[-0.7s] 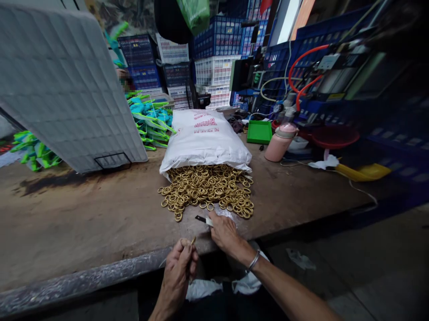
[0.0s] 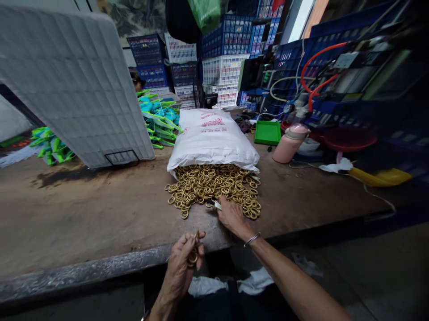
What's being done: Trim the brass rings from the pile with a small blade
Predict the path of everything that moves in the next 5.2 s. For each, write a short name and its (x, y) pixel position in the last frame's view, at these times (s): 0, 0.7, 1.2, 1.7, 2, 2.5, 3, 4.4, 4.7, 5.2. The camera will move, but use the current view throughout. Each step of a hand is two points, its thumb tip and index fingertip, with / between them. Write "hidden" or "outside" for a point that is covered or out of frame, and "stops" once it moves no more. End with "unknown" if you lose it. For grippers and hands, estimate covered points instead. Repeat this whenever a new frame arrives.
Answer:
small knife with white handle: (217, 204) (212, 222) (210, 222) (207, 225) (209, 223) (203, 233) (201, 235) (207, 217) (207, 217) (205, 222)
brass ring: hidden (205, 232) (199, 233) (198, 234) (198, 235) (196, 235) hidden hidden hidden hidden
left hand: (195, 237)/(198, 241) (195, 233)/(196, 230) (200, 234)/(200, 234) (200, 235)/(201, 247) (198, 235)/(199, 244) (193, 232)/(193, 238) (193, 234)/(193, 244) (196, 226)/(196, 228) (195, 227)/(194, 232) (195, 230)/(197, 240)
right hand: (221, 208)/(220, 204) (205, 232)/(206, 232) (201, 231)/(203, 235) (199, 230)/(203, 235) (201, 227)/(202, 237) (207, 238)/(202, 240) (211, 240)/(204, 234) (198, 225)/(203, 231) stops

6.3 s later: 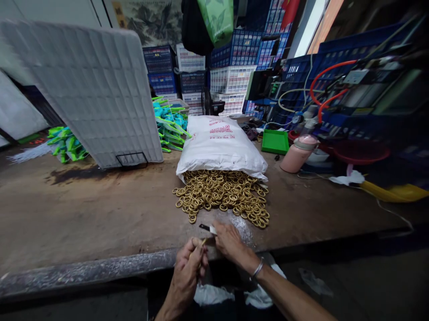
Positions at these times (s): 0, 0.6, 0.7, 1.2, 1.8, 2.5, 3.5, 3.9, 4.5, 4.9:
small knife with white handle: (210, 228) (194, 214) (197, 213) (210, 222) (217, 214) (217, 221) (201, 216) (196, 213) (195, 209) (204, 208)
handful of brass rings: (192, 260) (185, 264) (184, 262) (190, 247) (195, 232) hidden hidden hidden hidden hidden
brass ring: (192, 219) (192, 219) (194, 221) (200, 225) (207, 224) (204, 227) hidden hidden hidden hidden
left hand: (202, 243)/(203, 254) (188, 242)/(190, 242) (188, 241)/(188, 245) (200, 225)/(201, 227) (208, 221)/(209, 228) (203, 224)/(202, 233) (228, 266)/(227, 272) unknown
right hand: (220, 238)/(213, 232) (200, 218)/(200, 215) (204, 219)/(202, 216) (212, 225)/(208, 224) (209, 216)/(212, 226) (211, 220)/(213, 228) (203, 220)/(204, 217) (197, 217)/(201, 211) (199, 216)/(199, 210) (205, 213)/(203, 212)

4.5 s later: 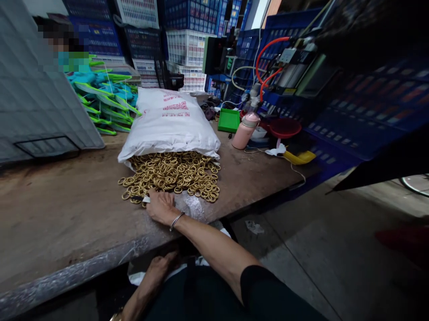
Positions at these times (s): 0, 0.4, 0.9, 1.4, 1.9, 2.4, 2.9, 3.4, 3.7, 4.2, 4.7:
small knife with white handle: (145, 199) (156, 195) (172, 202) (167, 215) (169, 208) (161, 225) (159, 201) (152, 197) (163, 196) (160, 205) (158, 207)
brass ring: hidden hidden (160, 212) (157, 222) (157, 223) (151, 231) (150, 233) (135, 241) (132, 245) hidden hidden
brass ring: hidden hidden hidden hidden hidden hidden hidden hidden (156, 202) (147, 209) (147, 217)
left hand: (180, 260)/(182, 257) (170, 253)/(173, 254) (159, 216)/(158, 211) (157, 227)/(161, 222) (154, 226)/(157, 234) (151, 226)/(153, 230) (148, 235)/(153, 241) (134, 233)/(140, 233) (135, 225)/(137, 229) (146, 212)/(149, 217) (144, 218)/(148, 227)
right hand: (150, 205)/(151, 199) (156, 200)/(155, 200) (164, 211)/(163, 213) (157, 217)/(162, 223) (161, 214)/(161, 224) (170, 230)/(162, 227) (164, 207)/(162, 203) (154, 200)/(155, 199) (160, 200)/(163, 203) (152, 208)/(156, 214) (149, 210)/(152, 218)

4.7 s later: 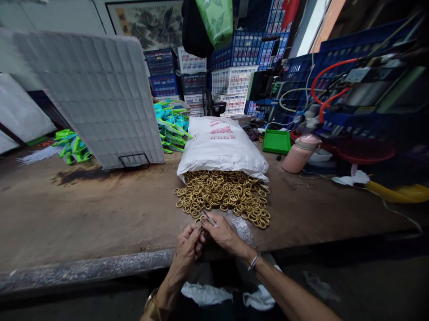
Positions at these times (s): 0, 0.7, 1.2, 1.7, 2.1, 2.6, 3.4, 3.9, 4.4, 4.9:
small knife with white handle: (210, 219) (207, 225) (203, 215) (210, 221) (207, 223) (211, 223) (204, 225) (198, 221) (204, 227) (204, 224)
handful of brass rings: hidden hidden (185, 255) (193, 248) hidden hidden hidden (179, 255) hidden hidden
brass ring: (200, 226) (198, 230) (189, 238) hidden hidden hidden hidden hidden hidden hidden
brass ring: hidden (203, 218) (203, 222) (202, 225) (198, 229) (198, 231) (192, 235) hidden hidden hidden
brass ring: hidden (196, 223) (196, 223) (196, 223) (196, 223) (196, 223) (196, 223) (195, 227) (193, 231) (195, 235)
left hand: (200, 227)/(201, 236) (199, 231)/(199, 238) (188, 234)/(190, 233) (194, 226)/(197, 225) (198, 228)/(198, 237) (196, 231)/(197, 238) (192, 236)/(192, 246) (181, 235)/(184, 233) (192, 231)/(194, 236) (194, 234)/(196, 242)
right hand: (202, 220)/(204, 229) (218, 235)/(210, 227) (207, 219)/(205, 217) (210, 224)/(207, 222) (201, 223)/(206, 230) (204, 223)/(207, 230) (213, 233)/(207, 227) (204, 226)/(202, 220) (199, 228)/(200, 230) (198, 227)/(198, 232)

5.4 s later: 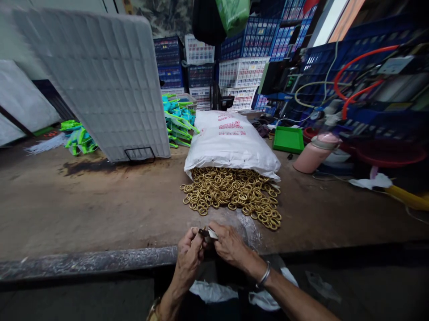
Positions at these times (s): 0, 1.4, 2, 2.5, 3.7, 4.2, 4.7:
small knife with white handle: (210, 233) (217, 216) (218, 222) (223, 225) (208, 213) (214, 223) (214, 222)
brass ring: hidden (201, 212) (201, 212) (201, 212) (204, 216) (203, 228) (205, 232)
left hand: (203, 230)/(202, 237) (207, 230)/(205, 222) (214, 231)/(212, 237) (213, 228)/(213, 238) (192, 225)/(193, 229) (204, 228)/(204, 237) (205, 229)/(204, 237)
right hand: (219, 243)/(210, 237) (214, 231)/(215, 232) (211, 226)/(215, 236) (219, 227)/(220, 234) (212, 218)/(209, 214) (208, 223)/(210, 230) (209, 224)/(211, 232)

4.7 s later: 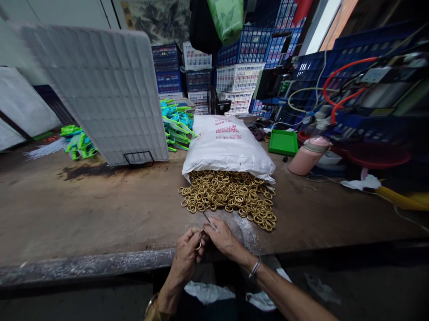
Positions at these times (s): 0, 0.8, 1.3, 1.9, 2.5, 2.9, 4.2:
small knife with white handle: (210, 224) (206, 234) (207, 233) (179, 198) (185, 206) (194, 212) (236, 205)
pile of brass rings: (229, 194) (229, 194) (229, 194) (229, 194) (229, 194) (229, 194) (223, 202)
handful of brass rings: hidden (194, 251) (186, 250) (178, 248) (177, 247) (178, 249) hidden
left hand: (201, 231)/(201, 239) (198, 230)/(196, 235) (197, 232)/(197, 242) (180, 233)/(184, 235) (182, 232)/(184, 229) (182, 232)/(183, 230) (192, 200)/(190, 203)
right hand: (206, 226)/(208, 234) (215, 244)/(207, 241) (215, 243)/(208, 237) (185, 200)/(181, 194) (190, 203)/(189, 202) (201, 212)/(198, 208) (246, 208)/(241, 203)

